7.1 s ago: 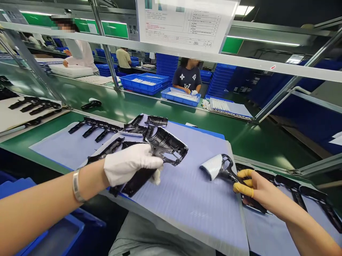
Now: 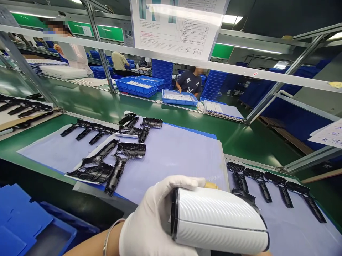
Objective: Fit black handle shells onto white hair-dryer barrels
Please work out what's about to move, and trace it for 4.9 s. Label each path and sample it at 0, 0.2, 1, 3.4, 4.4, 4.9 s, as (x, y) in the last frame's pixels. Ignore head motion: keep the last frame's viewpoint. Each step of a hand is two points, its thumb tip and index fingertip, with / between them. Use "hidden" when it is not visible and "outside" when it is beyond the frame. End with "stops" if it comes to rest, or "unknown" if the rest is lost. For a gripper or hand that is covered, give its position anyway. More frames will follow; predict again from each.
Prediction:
black and white dryer shell half: (219, 208) (217, 216) (219, 229) (188, 186) (231, 122) (207, 124)
black and white dryer shell half: (219, 240) (218, 247) outside (193, 210) (231, 125) (206, 127)
left hand: outside/(197, 185) outside/(198, 189) outside/(204, 193) (175, 165)/(183, 179) unknown

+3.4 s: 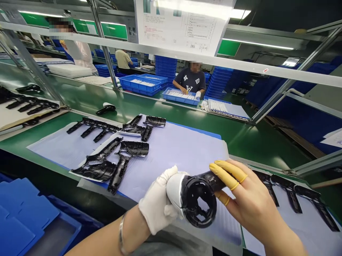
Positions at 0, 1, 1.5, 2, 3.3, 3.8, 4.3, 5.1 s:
black and white dryer shell half: (191, 188) (238, 122) (212, 123) hidden hidden hidden hidden hidden
black and white dryer shell half: (197, 213) (238, 125) (211, 126) hidden hidden hidden hidden hidden
black and white dryer shell half: (97, 165) (97, 165) (97, 165) (97, 165) (141, 173) (185, 207) (188, 214) (189, 226)
black and white dryer shell half: (128, 156) (128, 156) (128, 156) (128, 156) (211, 168) (215, 208) (213, 214) (215, 227)
right hand: (215, 181)/(212, 164) (218, 139)/(220, 140) unknown

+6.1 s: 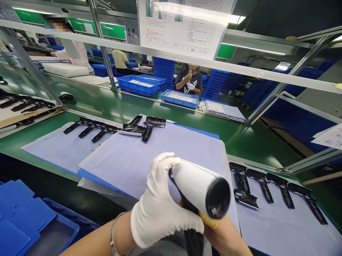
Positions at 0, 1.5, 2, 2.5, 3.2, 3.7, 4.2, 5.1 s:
black and white dryer shell half: (191, 191) (163, 191) (176, 166) (186, 160) (199, 171) (204, 179) (201, 175) (200, 177)
black and white dryer shell half: (204, 183) (178, 199) (183, 183) (190, 179) (202, 194) (206, 202) (204, 198) (204, 200)
left hand: (194, 215)/(178, 162) (180, 214)/(178, 192) (183, 218)/(173, 163) (185, 216)/(174, 161) (194, 230)/(181, 164) (196, 238)/(185, 168) (198, 223)/(185, 169) (193, 221)/(185, 160)

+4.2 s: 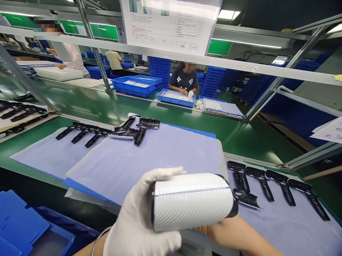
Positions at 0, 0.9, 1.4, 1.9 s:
black and white dryer shell half: (191, 182) (190, 186) (203, 203) (211, 213)
black and white dryer shell half: (193, 209) (193, 213) (205, 231) (211, 242)
left hand: (184, 243)/(170, 179) (181, 237)/(172, 167) outside/(180, 175) (190, 255)/(183, 181)

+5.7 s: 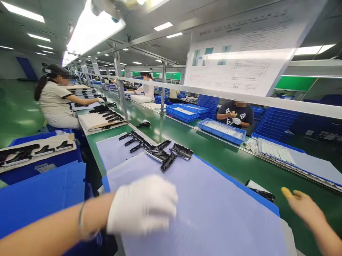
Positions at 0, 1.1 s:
black and white dryer shell half: (159, 151) (107, 141)
black and white dryer shell half: (178, 154) (188, 149)
left hand: (170, 215)/(172, 218) (123, 150)/(121, 151)
right hand: (278, 181)/(281, 184) (187, 172)/(192, 163)

